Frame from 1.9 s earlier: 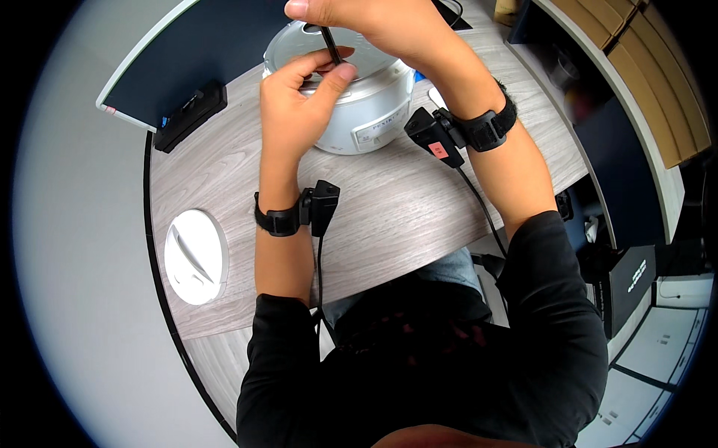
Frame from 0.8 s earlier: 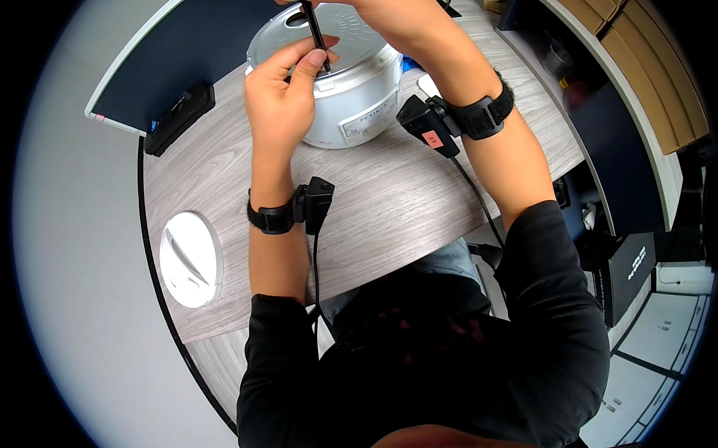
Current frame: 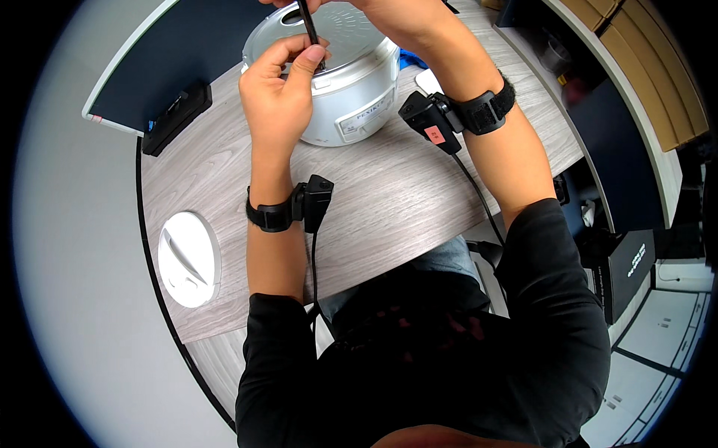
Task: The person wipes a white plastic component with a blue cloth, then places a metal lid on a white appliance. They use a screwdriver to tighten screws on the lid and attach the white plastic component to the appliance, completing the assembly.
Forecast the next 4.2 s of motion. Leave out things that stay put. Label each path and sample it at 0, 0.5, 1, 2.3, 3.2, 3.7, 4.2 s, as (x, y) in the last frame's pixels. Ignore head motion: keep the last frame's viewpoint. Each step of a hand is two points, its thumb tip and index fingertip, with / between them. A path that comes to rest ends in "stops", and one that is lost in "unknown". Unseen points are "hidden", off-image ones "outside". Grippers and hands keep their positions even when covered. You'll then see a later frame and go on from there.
gray-handled screwdriver: (307, 18) (301, 20) (318, 15) (387, 107) (389, 121) stops
white rice cooker: (328, 76) (328, 76) (325, 72) (300, 82) (299, 88) (290, 87) (290, 87)
small white plastic piece: (426, 82) (426, 82) (426, 82) (426, 82) (438, 91) (443, 92) (442, 209)
left hand: (318, 44)/(321, 41) (321, 46)/(322, 40) (359, 82)/(343, 56) (287, 90)/(283, 67) (283, 102)/(274, 75) (339, 121)/(333, 104) (384, 146)/(384, 121)
right hand: outside outside outside (375, 95)/(397, 95) (442, 88)/(439, 73) (449, 88)/(443, 82) (402, 122)/(397, 113)

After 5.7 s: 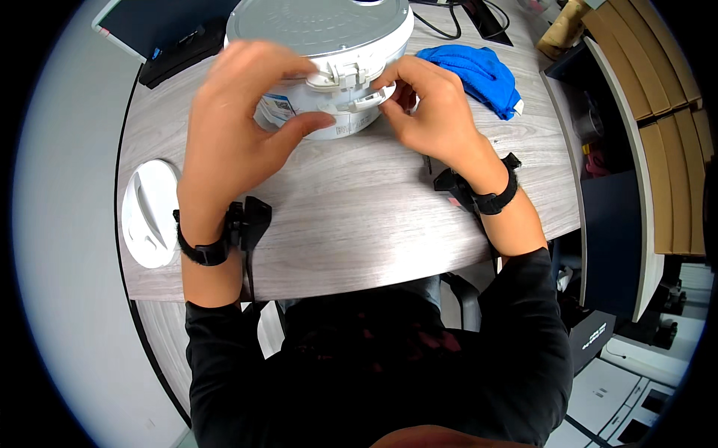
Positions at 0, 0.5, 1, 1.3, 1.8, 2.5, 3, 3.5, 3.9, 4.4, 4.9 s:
small white plastic piece: (368, 100) (363, 94) (346, 106) (347, 105) (345, 104) (339, 107) (344, 99) stops
round white plastic lid cover: (153, 213) (153, 213) (153, 213) (153, 213) (153, 213) (153, 213) (153, 213) (159, 206) (169, 197) (193, 199) (216, 105)
left hand: (310, 114)/(312, 73) (326, 104)/(335, 50) (325, 94)/(335, 50) (326, 91)/(335, 52) (319, 92)/(338, 47) (314, 97)/(332, 44) (225, 157)/(204, 102) (161, 199)/(143, 201) (165, 201)/(144, 186) (158, 205)/(172, 182) (132, 119)/(104, 58)
right hand: (384, 98)/(379, 88) (377, 95)/(388, 71) (358, 102)/(361, 36) (355, 95)/(360, 39) (362, 92)/(360, 39) (364, 90)/(356, 39) (354, 109)/(328, 65) (216, 189)/(206, 178) (215, 185)/(205, 173) (214, 143)/(225, 74) (271, 38)/outside

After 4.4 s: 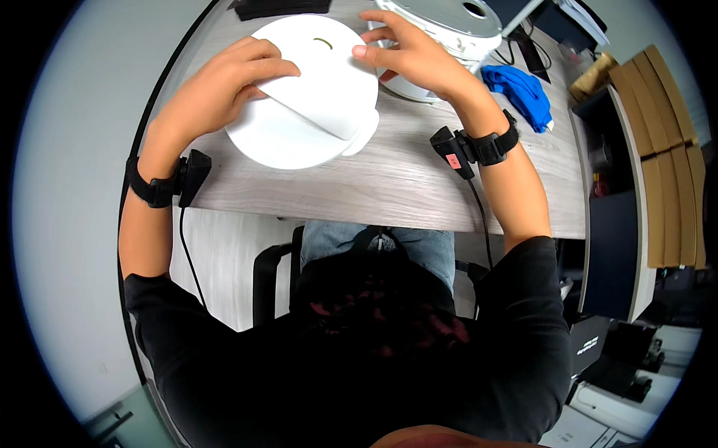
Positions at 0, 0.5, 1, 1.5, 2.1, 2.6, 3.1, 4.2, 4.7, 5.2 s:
white rice cooker: (438, 43) (438, 43) (438, 43) (438, 43) (438, 43) (438, 43) (438, 43) (438, 43) (421, 48) (434, 46)
round white plastic lid cover: (305, 93) (404, 21) outside (445, 7) (445, 12) (444, 14) (441, 18) (420, 19) (435, 14) (442, 17)
left hand: (257, 90)/(292, 71) outside (428, 17)/outside (417, 20)/outside (419, 33)/outside (416, 17)/outside outside outside outside (445, 72)/(472, 25)
right hand: (351, 56)/(364, 18) (454, 6)/outside outside outside/(493, 3) (489, 7)/outside (482, 11)/outside (484, 9)/outside outside outside outside

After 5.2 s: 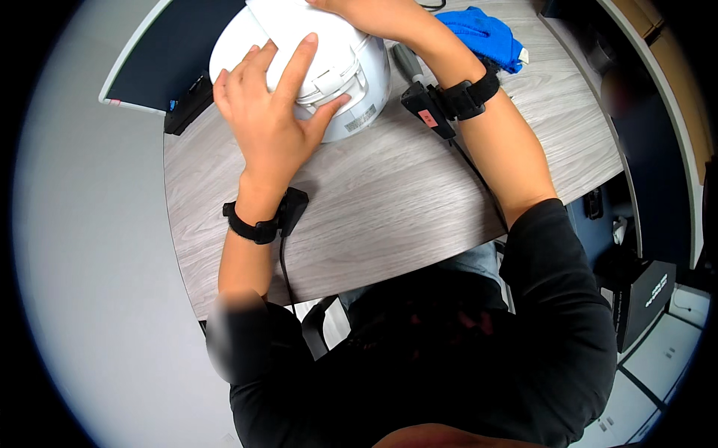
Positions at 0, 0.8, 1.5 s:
white rice cooker: (320, 74) (323, 65) (345, 69)
round white plastic lid cover: (292, 47) (296, 34) (322, 29)
left hand: (344, 99)/(315, 39) (342, 93)/(320, 41) (320, 102)/(297, 46)

